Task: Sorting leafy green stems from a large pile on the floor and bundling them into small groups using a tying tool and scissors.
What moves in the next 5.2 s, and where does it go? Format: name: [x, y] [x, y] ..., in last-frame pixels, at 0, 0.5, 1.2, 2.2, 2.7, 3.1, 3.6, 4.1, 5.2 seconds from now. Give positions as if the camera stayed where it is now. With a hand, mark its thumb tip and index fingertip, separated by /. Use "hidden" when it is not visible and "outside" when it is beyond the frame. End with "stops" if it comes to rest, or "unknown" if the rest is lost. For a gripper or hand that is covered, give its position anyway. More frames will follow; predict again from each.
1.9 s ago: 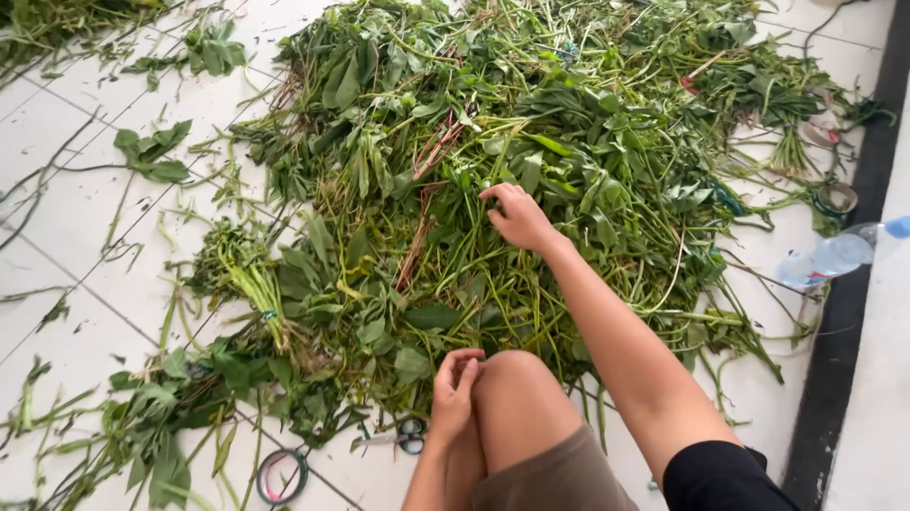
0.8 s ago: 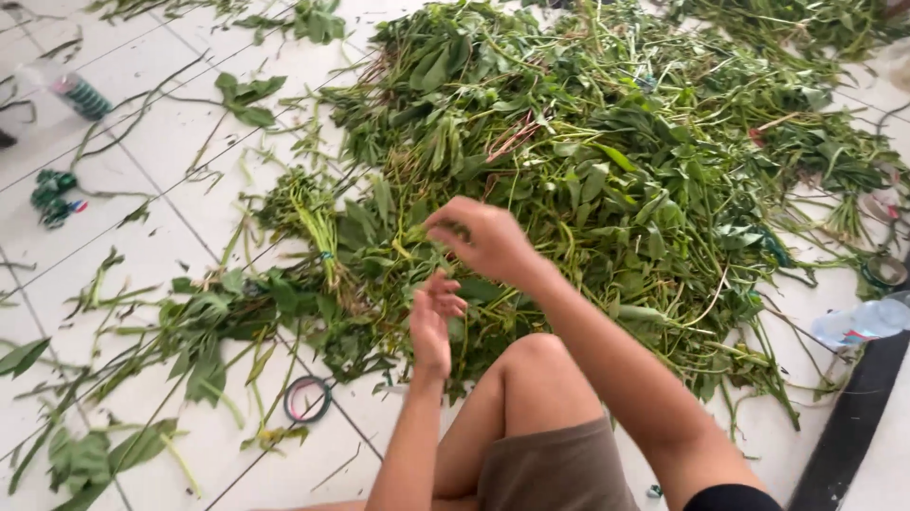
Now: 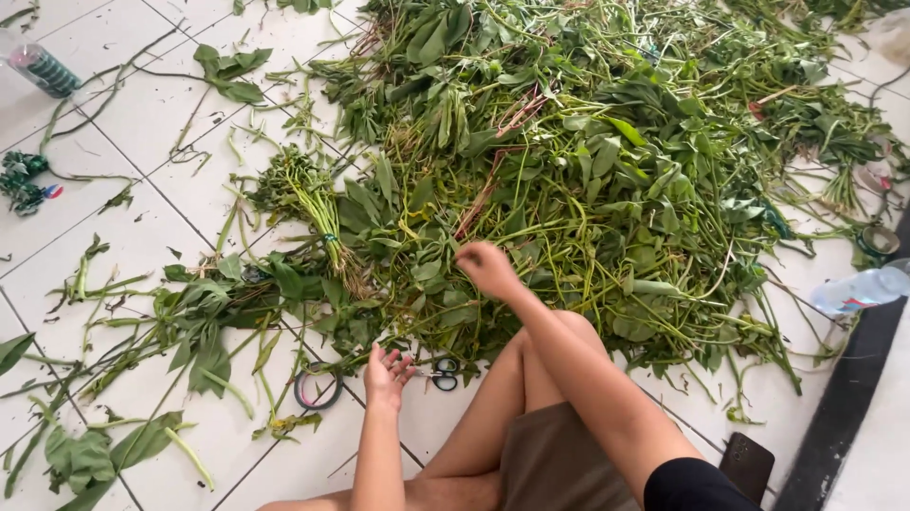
stem with long narrow leaves: hidden hidden hidden [457, 276] [413, 206] hidden hidden hidden hidden
green stem with small wilted leaves: hidden hidden hidden hidden [598, 288] [583, 196] [377, 339] [389, 355] [353, 410]
left hand: [372, 343]/[382, 354] [381, 355]/[386, 349] [380, 350]/[405, 327] [460, 311]/[466, 323] [496, 247]/[435, 263] [491, 277]/[497, 272] [353, 335]/[368, 330] [401, 362]/[387, 380] [375, 411]/[362, 406]
right hand: [459, 263]/[457, 260] [497, 232]/[506, 215] [431, 328]/[425, 331] [486, 289]/[479, 265] [584, 302]/[596, 306] [570, 246]/[564, 243] [429, 327]/[423, 325] [442, 330]/[439, 318] [439, 330]/[441, 319]

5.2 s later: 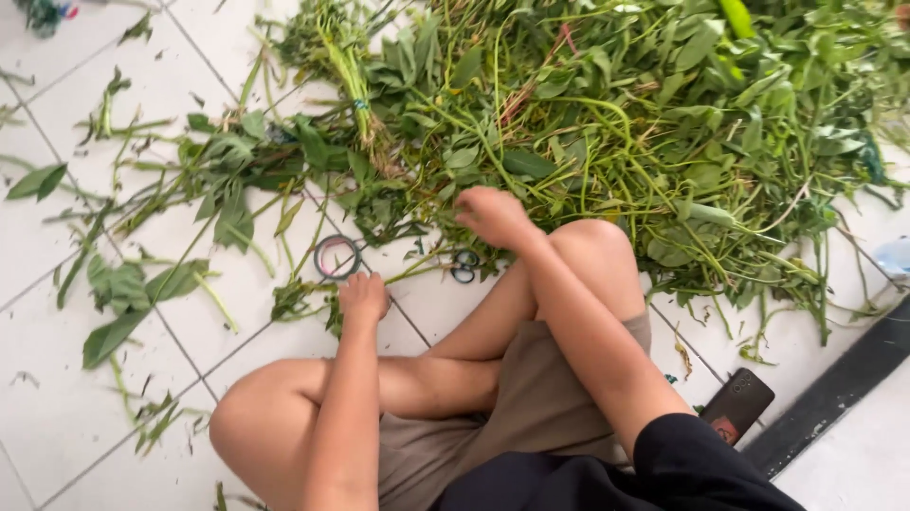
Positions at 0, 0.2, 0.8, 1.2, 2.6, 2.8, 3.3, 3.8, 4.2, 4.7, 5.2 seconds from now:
small scissors with dark handles: [455, 264] [455, 264] [455, 264] [455, 264] [455, 264] [455, 264] [455, 264] [470, 265] [472, 232] [401, 232] [392, 232]
green stem with leafy tip: hidden hidden [529, 177] [510, 184] [368, 275] [371, 279] hidden hidden hidden hidden hidden
small loose bunch of leafy stems: hidden hidden hidden hidden [339, 298] [343, 299] [366, 294] [365, 291] [362, 294] [372, 300] [371, 304]
left hand: [386, 290]/[374, 283] [399, 294]/[376, 278] [469, 273]/[452, 252] [478, 255]/[471, 240] [396, 279]/[392, 296] [410, 281]/[394, 258] [419, 283]/[416, 271] [409, 279]/[407, 271] [400, 284]/[399, 275] [417, 285]/[422, 268] [409, 289]/[407, 274]
right hand: [459, 221]/[463, 209] [551, 182]/[554, 177] [553, 188]/[555, 181] [536, 172]/[547, 165] [422, 261]/[421, 259] [423, 276]/[419, 264] [472, 285]/[482, 249] [473, 274]/[483, 260] [497, 228]/[501, 217] [424, 236]/[426, 223] [466, 212]/[476, 201]

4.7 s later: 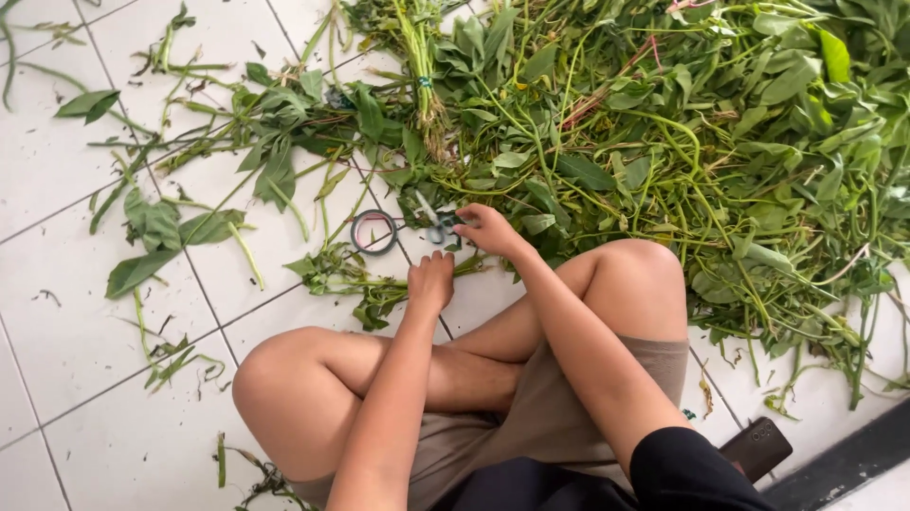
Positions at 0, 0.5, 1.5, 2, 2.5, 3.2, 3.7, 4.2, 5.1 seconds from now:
small loose bunch of leafy stems: [391, 282] [388, 286] [391, 285] [377, 283] [382, 283] [388, 276] [364, 277] [364, 277] [381, 281]
short yellowish leafy sprig: hidden [505, 193] [475, 194] [421, 226] [406, 263] hidden hidden hidden hidden
short thin green sprig: hidden hidden hidden hidden hidden hidden [410, 218] [436, 251] hidden
left hand: [439, 276]/[447, 260] [430, 278]/[430, 263] [444, 275]/[440, 265] [440, 235]/[410, 216] [385, 264]/[353, 273] [458, 283]/[438, 270] [399, 224]/[409, 212] [423, 253]/[425, 253] [454, 282]/[440, 264]
right hand: [456, 227]/[460, 214] [502, 210]/[516, 201] [493, 206]/[496, 194] [452, 235]/[447, 229] [443, 271]/[437, 253] [471, 215]/[478, 191] [431, 245]/[418, 236] [459, 210]/[459, 210] [480, 212]/[481, 200]

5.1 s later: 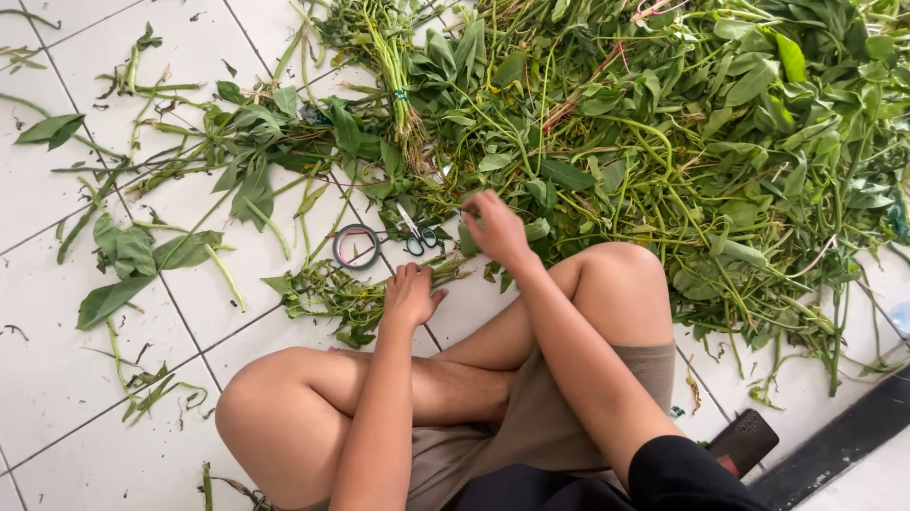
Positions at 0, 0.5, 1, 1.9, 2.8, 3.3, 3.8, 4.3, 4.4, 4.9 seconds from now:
slender bare green stalk: hidden [462, 212] [395, 231] [379, 238] [394, 241] [399, 226] [362, 218] [393, 268] [396, 265] hidden
left hand: [443, 292]/[428, 275] [452, 272]/[439, 260] [388, 227]/[405, 219] [389, 232]/[400, 232] [344, 231]/[361, 226] [347, 231]/[349, 225] [319, 230]/[319, 221] [335, 265]/[351, 278] [352, 261]/[363, 277] [419, 285]/[399, 273]
right hand: [465, 220]/[465, 209] [454, 195]/[464, 205] [441, 236]/[442, 219] [418, 250]/[411, 228] [435, 258]/[434, 259] [442, 223]/[434, 225] [418, 227]/[412, 217] [429, 266]/[422, 260] [432, 268]/[420, 255] [477, 244]/[472, 226]

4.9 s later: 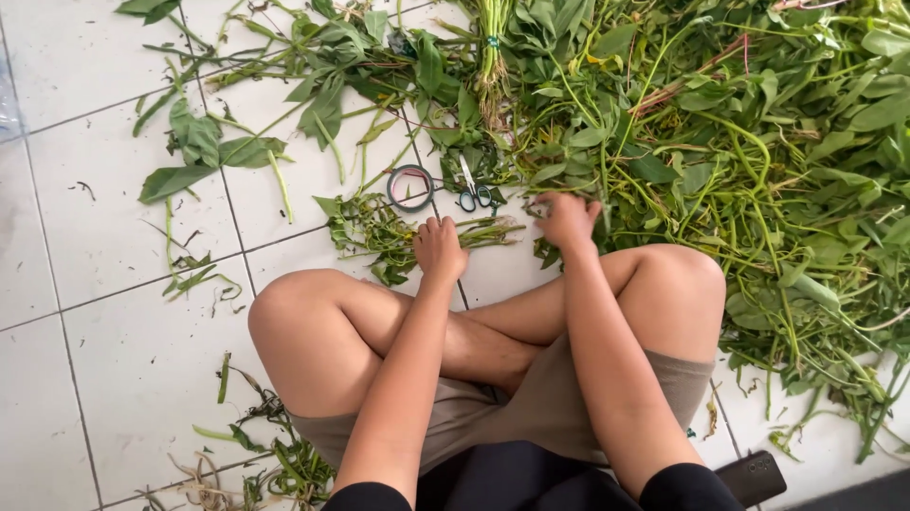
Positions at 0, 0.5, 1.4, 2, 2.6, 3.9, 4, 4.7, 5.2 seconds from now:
left hand: [468, 250]/[451, 233] [455, 240]/[463, 236] [477, 230]/[484, 232] [454, 239]/[464, 236] [461, 243]/[474, 229] [475, 240]/[476, 232] [477, 242]/[478, 231] [530, 223]/[524, 211] [531, 219]/[526, 210]
right hand: [537, 224]/[537, 204] [500, 244]/[497, 213] [499, 219]/[505, 216] [498, 232]/[501, 227] [497, 252]/[494, 233] [519, 240]/[513, 224] [515, 231]/[511, 216] [569, 169]/[586, 164] [548, 183]/[554, 176]

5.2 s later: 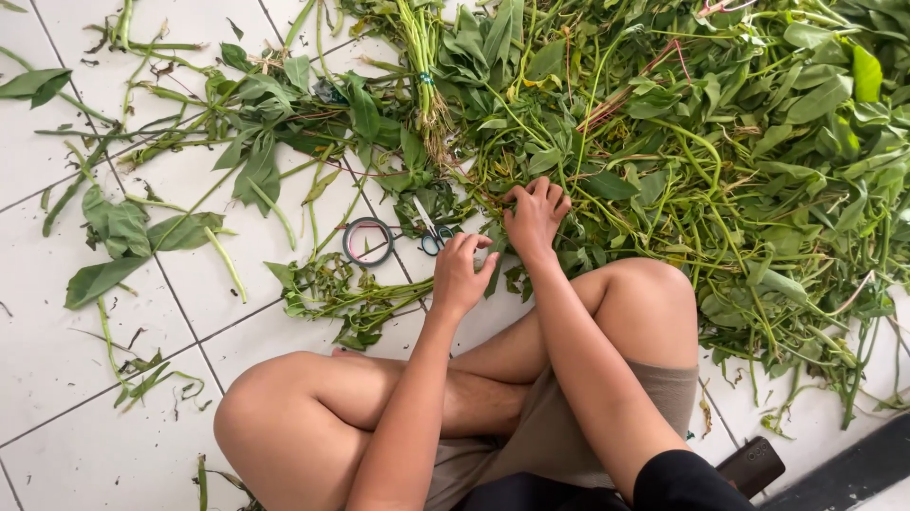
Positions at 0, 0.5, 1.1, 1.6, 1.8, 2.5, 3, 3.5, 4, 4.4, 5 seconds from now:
short bare green stalk: hidden hidden [487, 214] [422, 211] [406, 215] [395, 251] [423, 241] hidden hidden hidden hidden
green stalk piece: hidden hidden hidden hidden hidden hidden hidden [459, 180] [459, 180] [436, 156] [490, 169]
left hand: [497, 255]/[490, 246] [497, 259]/[489, 251] [486, 254]/[478, 247] [456, 222]/[458, 211] [416, 214]/[425, 204] [428, 251]/[421, 259] [461, 263]/[445, 263] [479, 266]/[465, 252] [479, 269]/[466, 256] [477, 263]/[466, 253] [462, 241]/[450, 208]
right hand: [508, 210]/[513, 203] [495, 211]/[499, 207] [487, 214]/[496, 215] [455, 234]/[460, 227] [450, 247]/[455, 233] [443, 261]/[441, 256] [452, 253]/[445, 251] [478, 214]/[481, 195] [470, 190]/[477, 161] [465, 183]/[452, 164] [510, 228]/[488, 187]

